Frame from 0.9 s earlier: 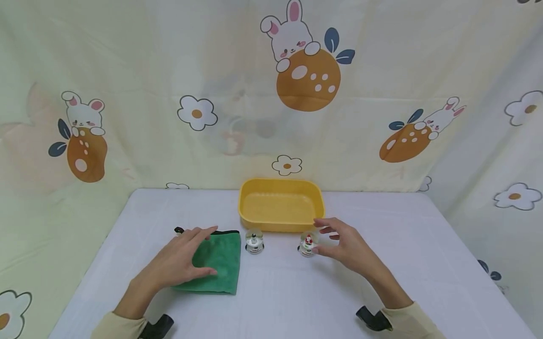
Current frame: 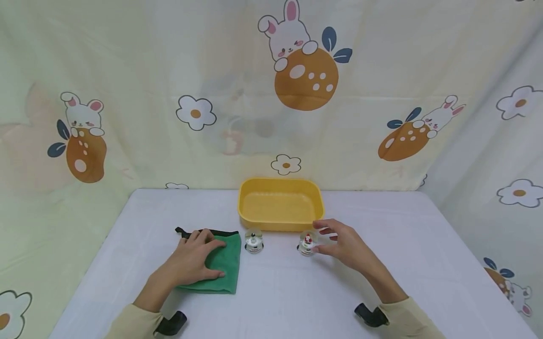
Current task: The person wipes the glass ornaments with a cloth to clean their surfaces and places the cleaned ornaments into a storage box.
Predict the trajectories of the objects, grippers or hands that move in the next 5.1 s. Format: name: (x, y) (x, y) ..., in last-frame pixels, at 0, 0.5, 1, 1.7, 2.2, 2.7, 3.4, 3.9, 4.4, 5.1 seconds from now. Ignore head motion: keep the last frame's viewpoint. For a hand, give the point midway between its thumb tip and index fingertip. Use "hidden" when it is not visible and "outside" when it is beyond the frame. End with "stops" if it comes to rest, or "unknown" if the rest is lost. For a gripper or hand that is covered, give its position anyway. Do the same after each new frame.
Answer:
green cloth with black trim: (210, 263) (210, 263) (209, 263) (201, 256) (197, 250) (197, 246) (203, 239) (212, 235) (220, 230) (234, 230)
Santa snow globe: (307, 242) (307, 242) (307, 242) (308, 243) (307, 242) (307, 237) (307, 226) (301, 221) (295, 215) (287, 213)
left hand: (236, 256) (235, 258) (231, 257) (219, 244) (212, 236) (211, 232) (214, 226) (222, 223) (229, 219) (244, 217)
right hand: (321, 235) (319, 238) (316, 238) (313, 239) (313, 237) (314, 233) (313, 225) (307, 219) (300, 212) (291, 212)

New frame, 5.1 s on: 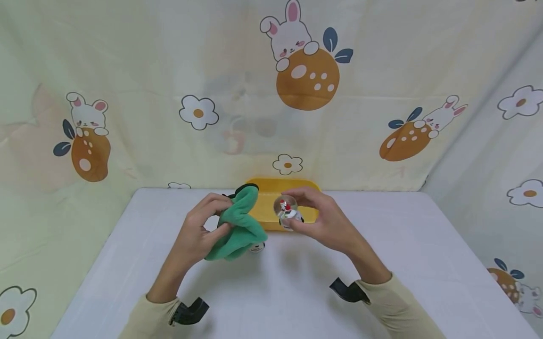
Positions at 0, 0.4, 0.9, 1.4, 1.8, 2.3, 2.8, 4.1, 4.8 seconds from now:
green cloth with black trim: (235, 226) (245, 224) (250, 220) (252, 218) (250, 215) (251, 217) (251, 222) (249, 221) (246, 219)
Santa snow globe: (288, 211) (282, 208) (271, 208) (267, 207) (264, 203) (263, 204) (267, 213) (264, 204) (262, 203)
left hand: (245, 214) (254, 210) (259, 205) (259, 204) (257, 202) (258, 202) (259, 203) (262, 207) (257, 202)
right hand: (292, 210) (285, 206) (271, 209) (270, 207) (277, 207) (277, 208) (279, 214) (279, 204) (278, 204)

